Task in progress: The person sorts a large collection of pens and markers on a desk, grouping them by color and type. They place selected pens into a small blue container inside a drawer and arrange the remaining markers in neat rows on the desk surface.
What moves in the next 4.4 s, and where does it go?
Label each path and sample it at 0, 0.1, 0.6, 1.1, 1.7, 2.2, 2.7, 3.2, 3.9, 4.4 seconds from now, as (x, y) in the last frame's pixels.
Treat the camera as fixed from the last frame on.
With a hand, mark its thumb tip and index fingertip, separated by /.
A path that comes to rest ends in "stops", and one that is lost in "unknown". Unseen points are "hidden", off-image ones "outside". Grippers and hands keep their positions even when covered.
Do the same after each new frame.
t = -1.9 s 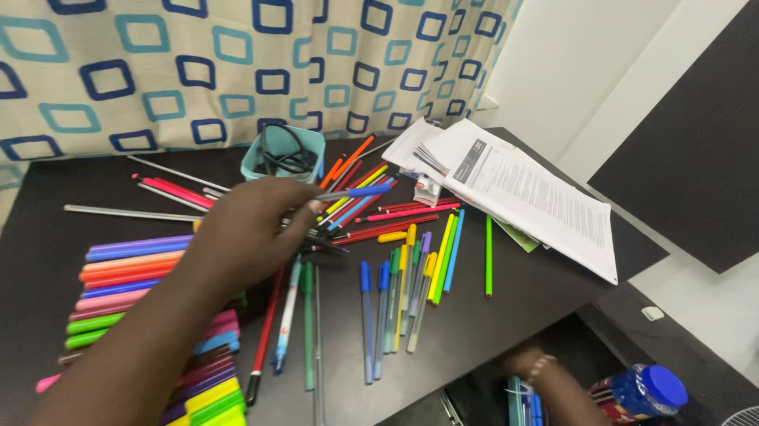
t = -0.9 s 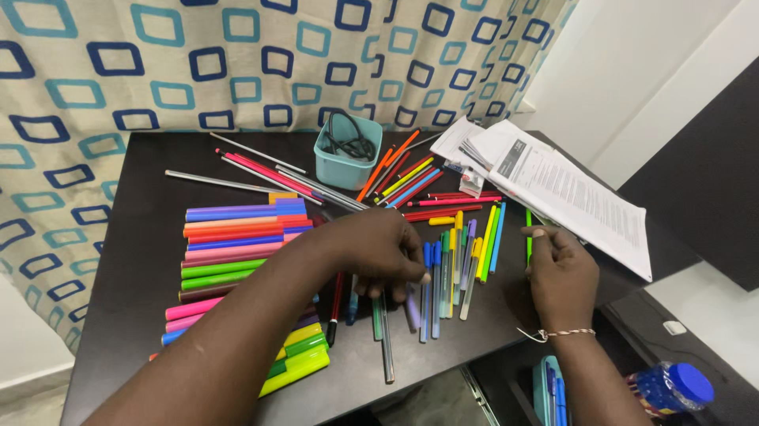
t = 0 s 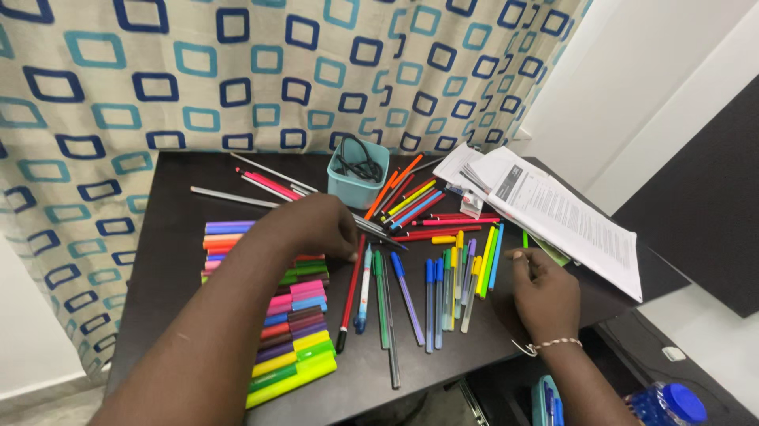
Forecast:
dark red pencil with black end: (351, 292) (357, 297) (363, 306) stops
small dark red pen cap: hidden hidden (333, 246) (333, 246) (333, 246) (328, 246) (378, 209) (357, 185) (333, 177) (337, 182)
gray striped pencil: (243, 200) (243, 200) (243, 200) (234, 196) (276, 209) (312, 221) (321, 232) stops
left hand: (348, 260)/(346, 249) (354, 263)/(354, 252) (337, 195)/(334, 191) (298, 206)/(314, 198) (281, 195)/(275, 183) (295, 199)/(307, 190) (300, 189)/(316, 187) (352, 187)/(356, 191) (339, 193)/(335, 189) (342, 194)/(339, 190)
right hand: (515, 256)/(514, 254) (515, 255)/(514, 253) (507, 248)/(508, 248) (389, 240)/(390, 233) (348, 234)/(359, 230) (328, 256)/(343, 249) (377, 208)/(384, 213) (360, 193)/(364, 197) (389, 201)/(387, 193) (434, 204)/(420, 194)

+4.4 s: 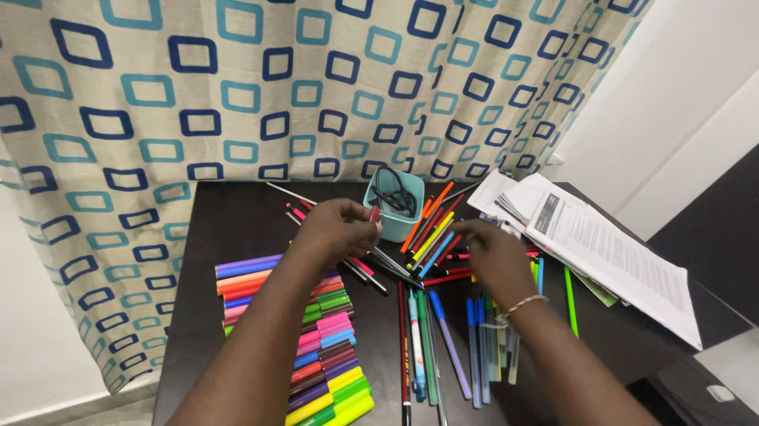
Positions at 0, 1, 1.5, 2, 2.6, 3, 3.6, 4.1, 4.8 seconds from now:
lilac-capped pen: (510, 312) (510, 312) (510, 312) (510, 312) (510, 312) (510, 312) (510, 312) (510, 312) (479, 321)
bright green pencil: (570, 301) (570, 301) (570, 301) (590, 310) (550, 329) stops
small dark red pen cap: (375, 215) (405, 251) (403, 259) (402, 263) (404, 260) hidden hidden hidden hidden
left hand: (378, 227)/(374, 222) (402, 264)/(389, 250) (401, 256)/(388, 253) (399, 259)/(386, 256) (399, 257)/(387, 255) (399, 258)/(388, 256) (405, 258)/(398, 256) (409, 257)/(402, 254) (415, 259)/(408, 255)
right hand: (472, 240)/(456, 228) (571, 286)/(566, 278) (591, 287)/(578, 282) (561, 283)/(571, 285) (562, 283)/(551, 295) (549, 282)/(547, 281) (504, 317)/(504, 271) (492, 307)/(495, 274) (475, 311)/(490, 285)

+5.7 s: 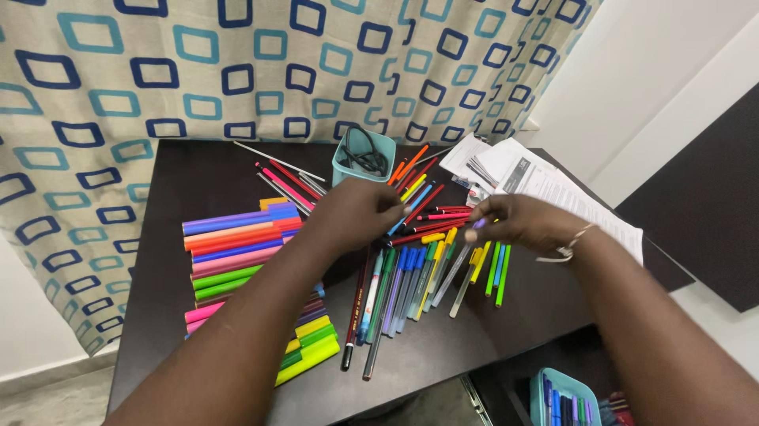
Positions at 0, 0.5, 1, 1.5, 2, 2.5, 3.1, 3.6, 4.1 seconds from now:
blue-capped pen with violet barrel: (395, 290) (395, 290) (395, 290) (395, 290) (395, 290) (395, 290) (395, 290) (405, 271) (429, 250)
lilac-capped pen: (457, 260) (397, 224) (389, 221) (391, 218) (386, 221) (383, 223) (381, 214) stops
left hand: (405, 209)/(397, 207) (414, 203)/(409, 215) (405, 202)/(399, 213) (403, 200)/(400, 210) (400, 201)/(399, 210) (399, 200)/(396, 210) (398, 189)/(391, 205) (395, 187)/(390, 203) (393, 186)/(386, 195)
right hand: (466, 241)/(469, 227) (429, 185)/(431, 186) (397, 281)/(399, 232) (407, 283)/(404, 229) (398, 280)/(413, 249) (413, 245)/(414, 230) (405, 229)/(416, 227) (400, 260)/(432, 257) (423, 223)/(436, 234)

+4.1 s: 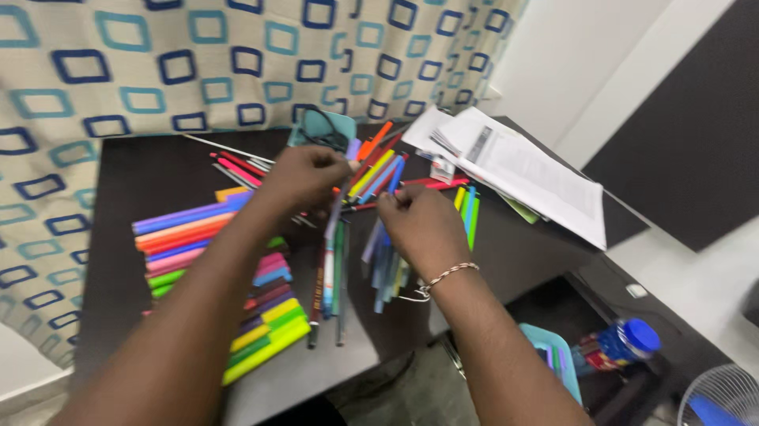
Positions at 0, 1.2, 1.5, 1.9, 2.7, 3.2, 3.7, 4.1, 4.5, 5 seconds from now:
blue-capped pen with violet barrel: (379, 221) (604, 351) (598, 356) (587, 362) (581, 361) (573, 379) (573, 379) (573, 379) (573, 379) hidden
lilac-capped pen: (342, 189) (569, 356) (561, 369) (559, 364) (560, 373) (561, 379) (561, 379) (561, 379) (561, 379) hidden
left hand: (351, 166)/(347, 177) (585, 345)/(572, 342) (576, 358)/(564, 354) (572, 365)/(558, 360) (568, 368)/(562, 347) (564, 371)/(564, 358) (568, 364)/(567, 355) (582, 368)/(584, 358) (565, 366)/(575, 351) (403, 257)/(403, 243)
right hand: (382, 200)/(397, 210) (583, 358)/(595, 352) (577, 366)/(590, 365) (574, 368)/(587, 370) (579, 368)/(586, 368) (588, 362)/(593, 366) (595, 357)/(602, 360) (587, 351)/(595, 352) (594, 355)/(603, 354) (583, 335)/(588, 338)

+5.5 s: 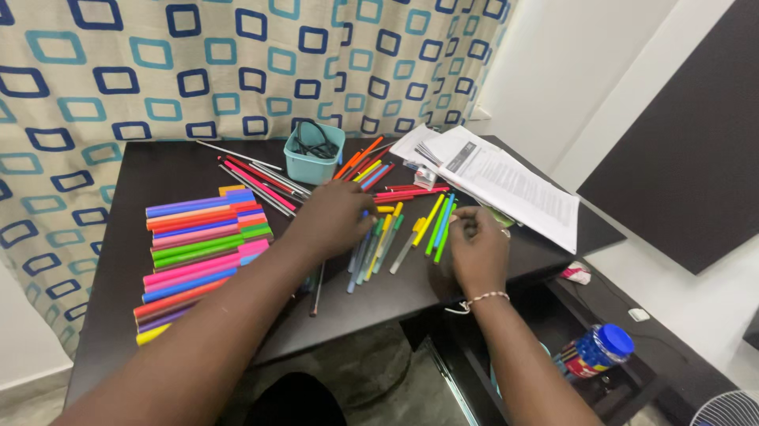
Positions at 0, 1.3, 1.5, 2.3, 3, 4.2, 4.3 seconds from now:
blue-capped translucent pen: (356, 251) (356, 251) (356, 251) (297, 190) (327, 205) (488, 229) (510, 241)
blue-capped translucent pen: (358, 264) (358, 264) (358, 264) (358, 264) (351, 199) (503, 244) (530, 257)
left hand: (372, 223)/(370, 216) (373, 227)/(371, 216) (375, 231)/(368, 221) (291, 145)/(302, 156) (352, 159)/(349, 177) (493, 234)/(495, 215) (518, 246)/(518, 225)
right hand: (452, 219)/(457, 218) (422, 221)/(428, 220) (425, 223)/(432, 222) (375, 214)/(389, 221) (350, 187)/(368, 199) (497, 251)/(494, 242) (520, 262)/(516, 252)

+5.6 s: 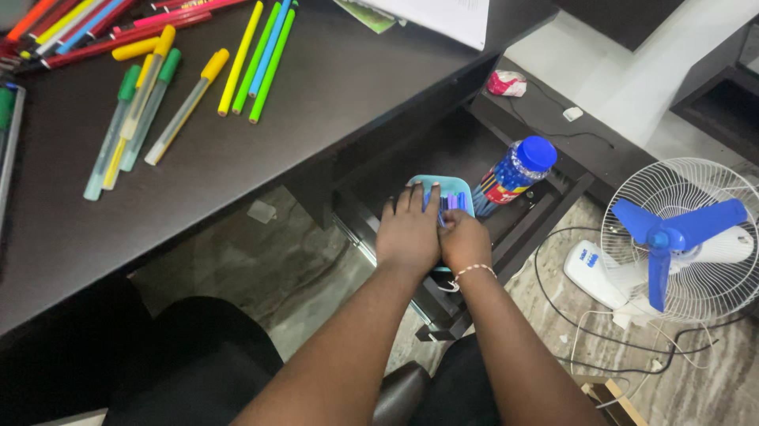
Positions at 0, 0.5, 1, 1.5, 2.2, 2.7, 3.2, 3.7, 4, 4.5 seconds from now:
blue-capped translucent pen: (444, 218) (448, 215) (453, 212) (437, 220) hidden hidden (423, 238) hidden hidden hidden
left hand: (438, 223)/(433, 184) (437, 225)/(429, 191) (428, 227)/(422, 192) (425, 228)/(423, 207) (431, 230)/(427, 207) (420, 233)/(444, 187) (192, 97)/(186, 1) (17, 0)/outside outside (28, 33)/(44, 28)
right hand: (443, 224)/(446, 214) (443, 221)/(444, 217) (443, 229)/(461, 206) (436, 238)/(438, 224) (435, 225)/(437, 217) (423, 220)/(426, 211) (415, 242)/(417, 230) (355, 122)/(360, 108) (285, 21)/(290, 4) (181, 63)/(161, 36)

